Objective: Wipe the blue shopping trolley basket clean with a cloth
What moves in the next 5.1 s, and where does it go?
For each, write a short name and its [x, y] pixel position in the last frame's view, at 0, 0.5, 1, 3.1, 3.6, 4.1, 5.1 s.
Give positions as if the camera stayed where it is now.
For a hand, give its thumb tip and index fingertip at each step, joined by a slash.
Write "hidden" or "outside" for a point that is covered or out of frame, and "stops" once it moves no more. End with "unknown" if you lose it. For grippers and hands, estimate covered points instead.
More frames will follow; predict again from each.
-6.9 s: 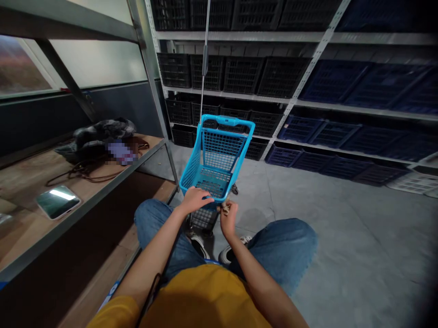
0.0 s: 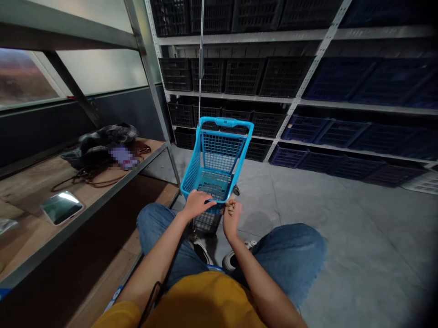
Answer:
small brown cloth: [229, 208] [224, 214] [235, 202] hidden [239, 209] [237, 194] [227, 196]
left hand: [217, 203]/[212, 202] [217, 203]/[212, 202] [217, 203]/[212, 202] [227, 198]/[222, 198] [233, 201]/[236, 198] [216, 200]/[217, 197] [213, 199]/[216, 198]
right hand: [228, 208]/[228, 207] [226, 211]/[224, 206] [232, 203]/[231, 199] unknown

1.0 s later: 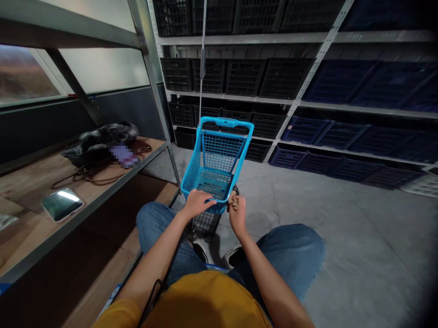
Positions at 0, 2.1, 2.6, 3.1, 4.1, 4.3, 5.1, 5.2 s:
small brown cloth: [234, 201] hidden [238, 209] [237, 194] [226, 196] [223, 195] [218, 199] [207, 197]
left hand: [216, 203]/[211, 202] [226, 198]/[221, 197] [232, 200]/[235, 198] [215, 200]/[216, 197] [213, 199]/[215, 198] [211, 196]/[213, 196] unknown

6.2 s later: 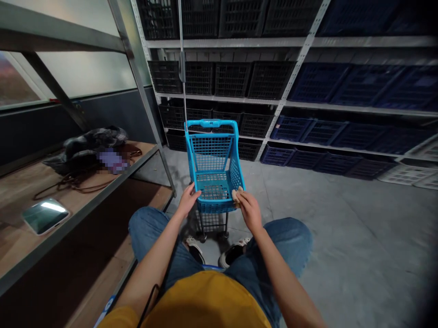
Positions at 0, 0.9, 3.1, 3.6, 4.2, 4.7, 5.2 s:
small brown cloth: [237, 196] [233, 209] [229, 214] [233, 214] [224, 211] [223, 213] [223, 216]
right hand: [239, 204]/[235, 196] [236, 212]/[234, 209] [236, 208]/[237, 210] [240, 210]/[242, 210] [228, 210]/[228, 208] [227, 211]/[228, 211] [227, 212]/[228, 213]

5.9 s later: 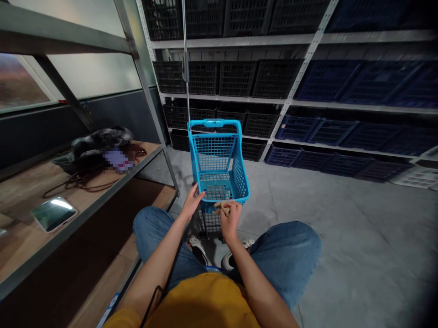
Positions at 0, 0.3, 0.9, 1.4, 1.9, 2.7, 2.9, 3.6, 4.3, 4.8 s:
small brown cloth: [220, 209] [220, 219] [218, 219] [216, 211] [210, 210] [204, 210] [204, 203] [203, 210] [207, 213] [211, 214]
right hand: [224, 209]/[223, 207] [223, 223]/[219, 222] [222, 224]/[217, 220] [217, 222]/[210, 217] [210, 217]/[204, 212] [204, 215]/[200, 212] [201, 210]/[197, 206] [203, 218]/[199, 216] [207, 217]/[203, 213] [212, 218]/[208, 215]

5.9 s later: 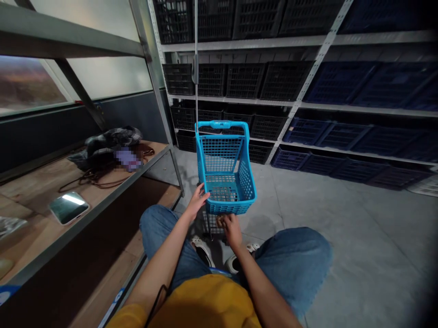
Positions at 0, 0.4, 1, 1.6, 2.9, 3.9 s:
small brown cloth: [221, 220] [226, 214] [230, 212] [236, 217] [248, 207] [222, 206]
left hand: [209, 192]/[204, 183] [210, 192]/[204, 183] [210, 191]/[204, 183] [231, 208]/[235, 200] [203, 187]/[199, 181] [211, 190]/[206, 181]
right hand: [225, 221]/[220, 220] [228, 221]/[224, 219] [232, 219]/[228, 216] [239, 218]/[236, 215] [245, 209]/[246, 206] [221, 209]/[217, 206]

